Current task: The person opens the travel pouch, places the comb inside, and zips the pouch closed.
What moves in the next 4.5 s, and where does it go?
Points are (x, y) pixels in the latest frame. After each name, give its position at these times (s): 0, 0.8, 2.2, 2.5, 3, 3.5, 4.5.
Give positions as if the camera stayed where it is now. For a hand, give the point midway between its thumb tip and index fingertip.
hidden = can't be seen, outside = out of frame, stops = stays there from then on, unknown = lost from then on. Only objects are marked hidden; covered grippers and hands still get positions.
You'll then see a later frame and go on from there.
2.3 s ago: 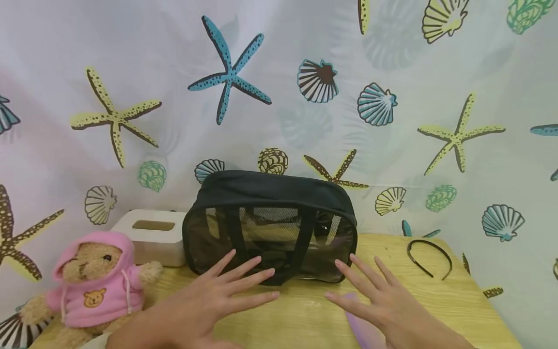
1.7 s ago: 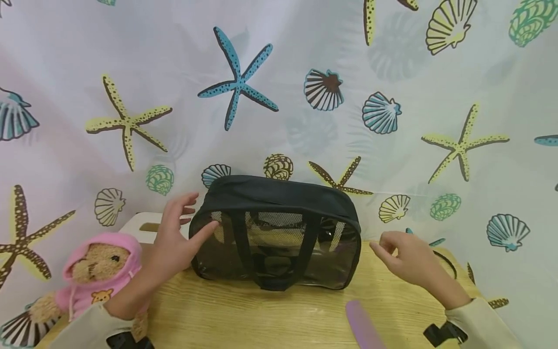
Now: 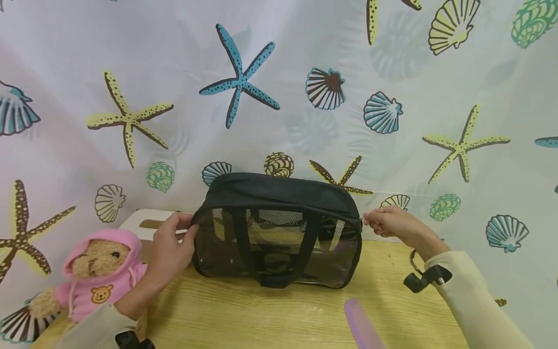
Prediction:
right hand: (343, 216) (322, 201) (256, 184) (245, 184) (225, 184) (213, 185) (220, 196)

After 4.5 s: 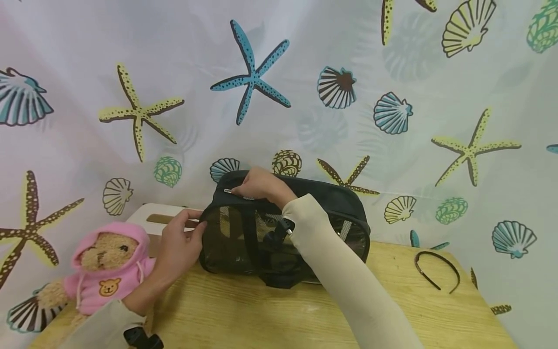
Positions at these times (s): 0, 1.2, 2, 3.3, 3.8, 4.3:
left hand: (199, 214) (205, 195) (245, 185) stops
right hand: (230, 192) (311, 201) (307, 199) (363, 298) unknown

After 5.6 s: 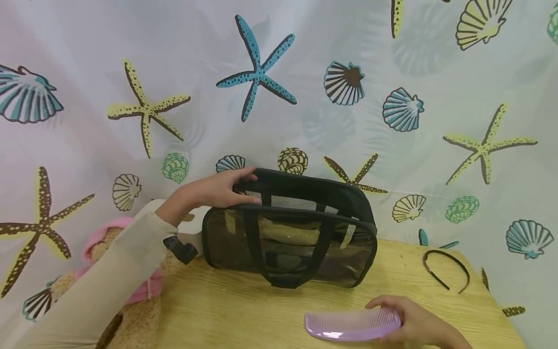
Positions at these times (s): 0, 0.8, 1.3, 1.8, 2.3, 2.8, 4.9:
purple plastic comb: (352, 325) (357, 313) (382, 249) (356, 187) (327, 171) (307, 194) (296, 221)
right hand: (349, 306) (357, 292) (383, 240) (356, 187) (328, 173) (310, 189) (294, 206)

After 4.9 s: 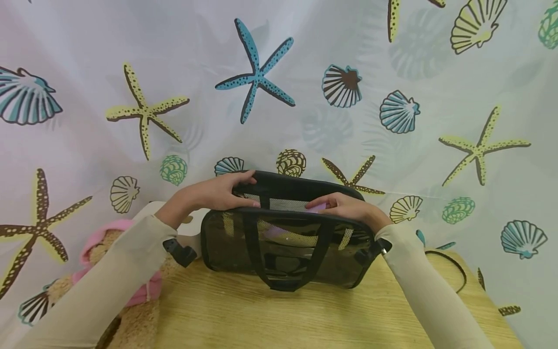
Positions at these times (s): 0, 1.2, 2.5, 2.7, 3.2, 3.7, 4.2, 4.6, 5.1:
purple plastic comb: (295, 222) (295, 264) stops
right hand: (293, 207) (292, 209) (242, 189) (236, 192) (232, 194) (226, 195) (234, 193) (242, 193) (257, 192)

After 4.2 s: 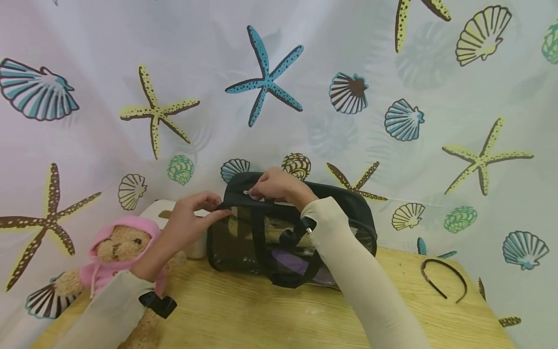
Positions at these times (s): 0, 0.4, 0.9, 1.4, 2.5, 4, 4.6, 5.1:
right hand: (240, 193) (248, 194) (262, 194) (282, 194) (313, 197) (357, 218) (358, 233) (351, 243)

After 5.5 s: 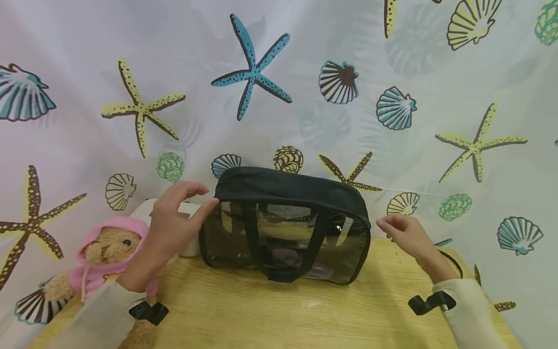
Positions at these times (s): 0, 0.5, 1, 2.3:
left hand: (209, 198) (251, 244) (266, 277) (259, 294)
right hand: (352, 219) (335, 243) (315, 273) (321, 298)

